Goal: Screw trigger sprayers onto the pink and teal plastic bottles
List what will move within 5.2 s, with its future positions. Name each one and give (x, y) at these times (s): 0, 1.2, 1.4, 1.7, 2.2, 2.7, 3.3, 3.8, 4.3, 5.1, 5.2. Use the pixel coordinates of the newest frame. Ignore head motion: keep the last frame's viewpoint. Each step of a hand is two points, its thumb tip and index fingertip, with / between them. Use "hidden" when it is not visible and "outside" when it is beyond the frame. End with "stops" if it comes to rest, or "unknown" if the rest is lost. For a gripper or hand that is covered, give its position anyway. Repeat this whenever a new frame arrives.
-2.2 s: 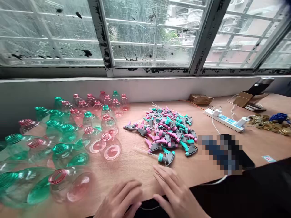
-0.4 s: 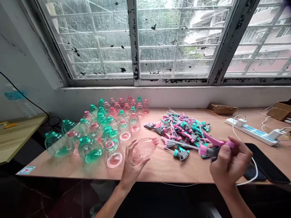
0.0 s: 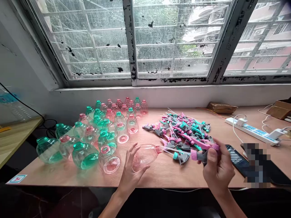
pink plastic bottle: (146, 156) (151, 151) (150, 154) (150, 158) (150, 159) (151, 160) stops
left hand: (148, 162)/(141, 146) (148, 163)/(141, 143) (147, 163)/(135, 141) (149, 168)/(143, 144) (150, 172)/(139, 143) (149, 172)/(140, 144) (151, 173)/(140, 145) (146, 171)/(140, 147) (149, 180)/(139, 147) (147, 179)/(140, 147) (147, 177)/(139, 146)

